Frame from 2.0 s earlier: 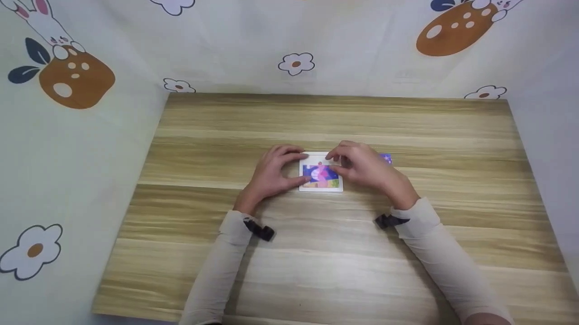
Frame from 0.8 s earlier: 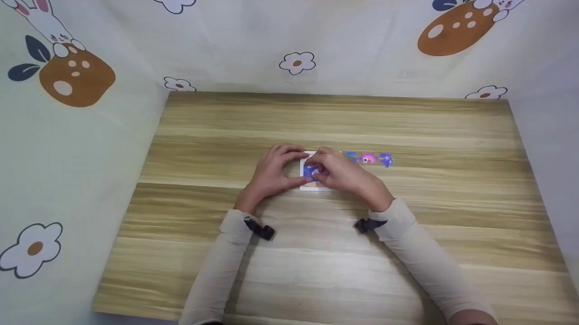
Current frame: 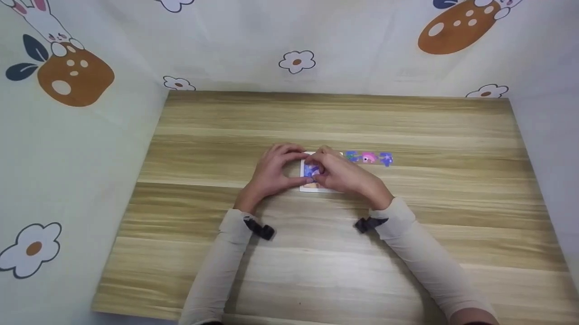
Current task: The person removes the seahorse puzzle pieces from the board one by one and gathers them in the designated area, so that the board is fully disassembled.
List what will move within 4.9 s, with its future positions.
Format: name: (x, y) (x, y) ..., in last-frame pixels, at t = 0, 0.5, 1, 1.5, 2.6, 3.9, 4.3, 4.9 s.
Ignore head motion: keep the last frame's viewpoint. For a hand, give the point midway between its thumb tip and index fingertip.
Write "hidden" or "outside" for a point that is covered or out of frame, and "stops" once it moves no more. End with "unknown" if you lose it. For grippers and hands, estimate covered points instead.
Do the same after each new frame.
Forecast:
blue puzzle piece with white fin pattern: (310, 171) (310, 170) (311, 172) (310, 170) (319, 169) (353, 170) (355, 173) (357, 173)
right hand: (307, 173) (307, 174) (309, 176) (307, 176) (318, 168) (351, 169) (352, 170) (360, 176)

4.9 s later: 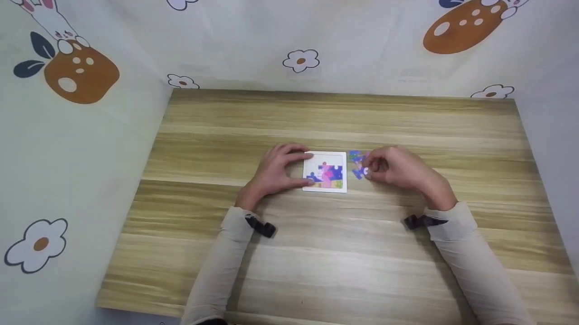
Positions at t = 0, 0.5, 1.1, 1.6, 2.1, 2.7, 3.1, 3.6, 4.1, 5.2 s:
right hand: (363, 175) (361, 175) (351, 165) (324, 168) (319, 173) (318, 174) (318, 176) (318, 178) (322, 174) (323, 174)

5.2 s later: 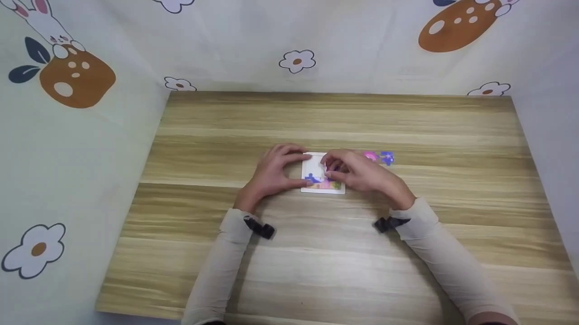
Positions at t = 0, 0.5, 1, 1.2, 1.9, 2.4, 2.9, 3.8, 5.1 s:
pink seahorse body puzzle piece: (325, 170) (328, 172) (326, 172) (326, 172) (324, 170) (326, 173) (327, 170) (329, 170) (340, 161)
right hand: (321, 174) (320, 178) (315, 179) (315, 179) (314, 173) (316, 178) (319, 174) (319, 175) (334, 163)

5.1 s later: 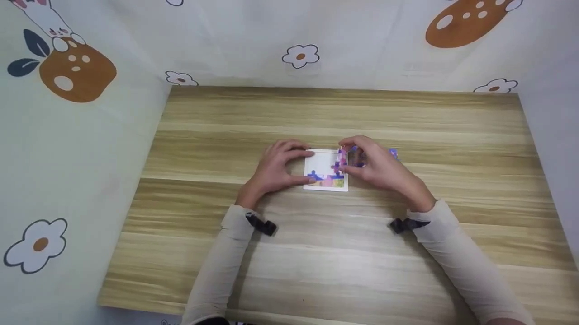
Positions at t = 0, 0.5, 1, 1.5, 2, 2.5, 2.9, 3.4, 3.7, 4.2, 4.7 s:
pink seahorse body puzzle piece: (343, 158) (359, 161) (370, 164) (376, 168) stops
right hand: (337, 160) (354, 165) (365, 167) (370, 173) (369, 172) (366, 168) (353, 165) (338, 165) (338, 169) stops

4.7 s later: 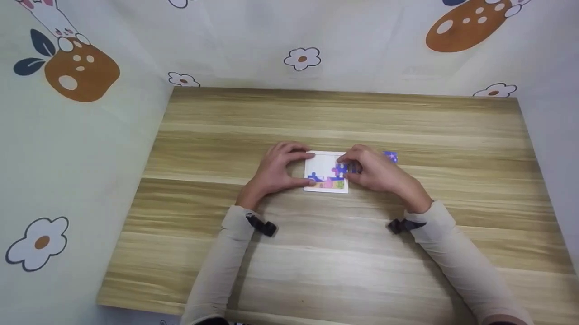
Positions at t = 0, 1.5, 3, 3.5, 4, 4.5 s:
dark blue puzzle piece with pink tab: (341, 169) (344, 171) (387, 167) (391, 170) stops
right hand: (338, 173) (340, 175) (382, 171) (388, 173) (390, 177) (390, 178)

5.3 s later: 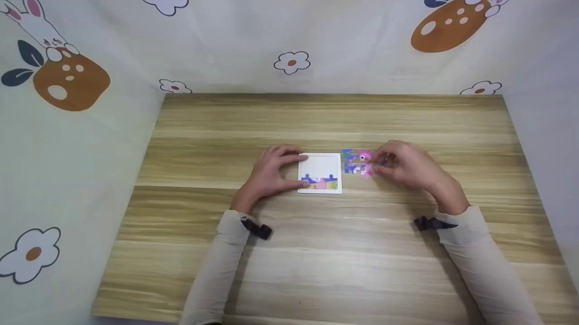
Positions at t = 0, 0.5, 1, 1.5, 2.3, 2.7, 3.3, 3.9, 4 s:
right hand: (370, 169) (360, 171) (340, 176) (316, 182) (303, 183) stops

